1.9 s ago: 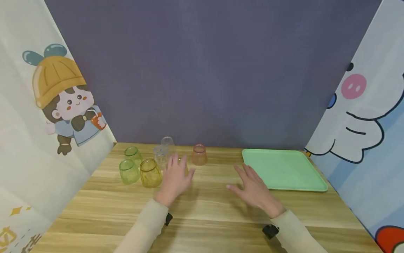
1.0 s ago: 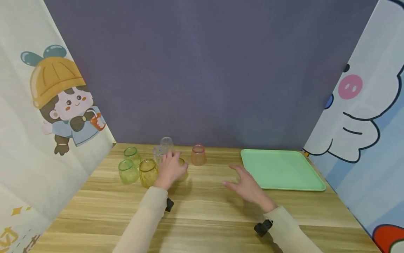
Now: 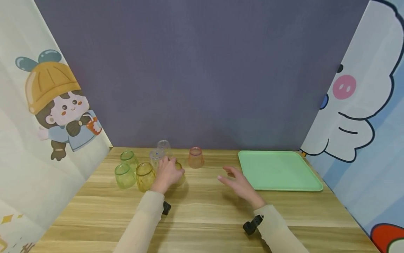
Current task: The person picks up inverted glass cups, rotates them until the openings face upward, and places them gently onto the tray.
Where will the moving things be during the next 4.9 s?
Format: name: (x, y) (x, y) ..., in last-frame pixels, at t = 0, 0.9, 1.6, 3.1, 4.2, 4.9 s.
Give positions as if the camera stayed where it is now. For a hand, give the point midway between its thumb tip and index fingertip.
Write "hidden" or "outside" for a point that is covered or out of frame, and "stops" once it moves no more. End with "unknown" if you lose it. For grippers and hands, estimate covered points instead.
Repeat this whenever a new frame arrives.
pale amber glass cup: (178, 174) (186, 173) (191, 174) (205, 175) (209, 174) (212, 174)
left hand: (181, 166) (183, 166) (187, 165) (197, 166) (202, 168) (204, 169)

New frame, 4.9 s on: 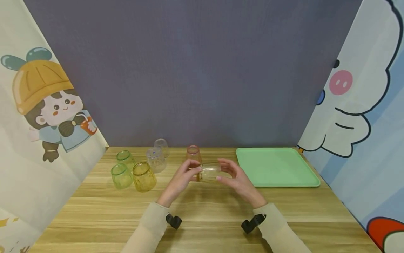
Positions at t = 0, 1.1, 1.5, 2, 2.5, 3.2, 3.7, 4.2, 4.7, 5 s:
pale amber glass cup: (210, 172) (211, 173) (212, 174) (215, 180) (221, 185) (227, 186) (230, 183) (236, 179) (240, 177) (245, 174)
left hand: (202, 167) (204, 169) (203, 170) (203, 166) (199, 158) (199, 152) (197, 149) stops
right hand: (219, 169) (219, 169) (217, 170) (218, 176) (221, 182) (226, 183) (230, 179) (236, 176) (241, 173) (244, 171)

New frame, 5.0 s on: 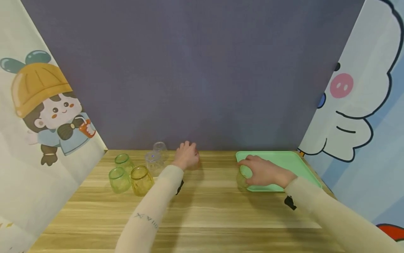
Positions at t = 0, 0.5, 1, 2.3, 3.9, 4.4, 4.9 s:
pale amber glass cup: (244, 178) (250, 174) (256, 170) (277, 169) (309, 176) hidden hidden
left hand: (198, 150) (198, 151) (199, 155) (199, 154) (200, 156) (200, 156) (197, 158)
right hand: (244, 175) (249, 171) (256, 167) (279, 165) (311, 169) unknown

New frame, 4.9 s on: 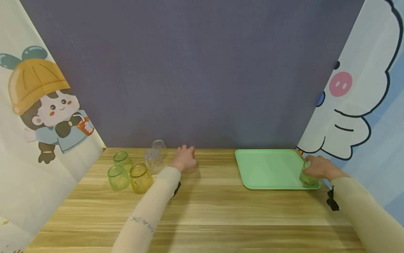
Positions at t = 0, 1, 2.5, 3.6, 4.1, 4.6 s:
pink glass cup: (193, 161) (198, 153) (203, 154) (204, 156) (207, 155) (210, 154)
left hand: (197, 156) (200, 154) (203, 148) stops

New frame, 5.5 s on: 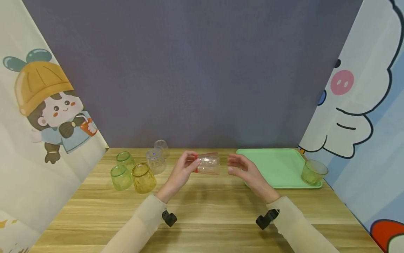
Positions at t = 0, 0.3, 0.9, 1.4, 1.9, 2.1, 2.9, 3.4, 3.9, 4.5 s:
pink glass cup: (207, 164) (210, 166) (213, 169) (215, 171) (216, 173) (216, 173) (220, 175) (227, 180) (236, 182) (246, 182)
left hand: (201, 159) (203, 161) (207, 163) (208, 166) (209, 169) (209, 169) (209, 173) (199, 171) (187, 166) (174, 164)
right hand: (230, 163) (229, 163) (226, 165) (225, 166) (225, 169) (225, 169) (228, 171) (233, 175) (241, 179) (247, 180)

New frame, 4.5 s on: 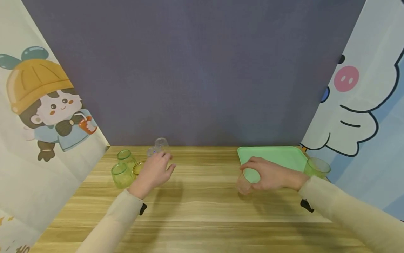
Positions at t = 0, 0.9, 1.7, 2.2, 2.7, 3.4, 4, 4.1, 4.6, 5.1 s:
pink glass cup: (247, 181) (255, 177) (260, 173) (264, 171) (267, 166) (270, 163) (275, 160) (276, 159) (283, 154) (288, 150)
left hand: (175, 163) (159, 160) (152, 163) (149, 166) (149, 167) (148, 169) (147, 171) (147, 171) (147, 170) (148, 168)
right hand: (249, 179) (255, 176) (261, 171) (265, 168) (267, 164) (271, 161) (276, 156) (277, 156) (284, 151) (291, 146)

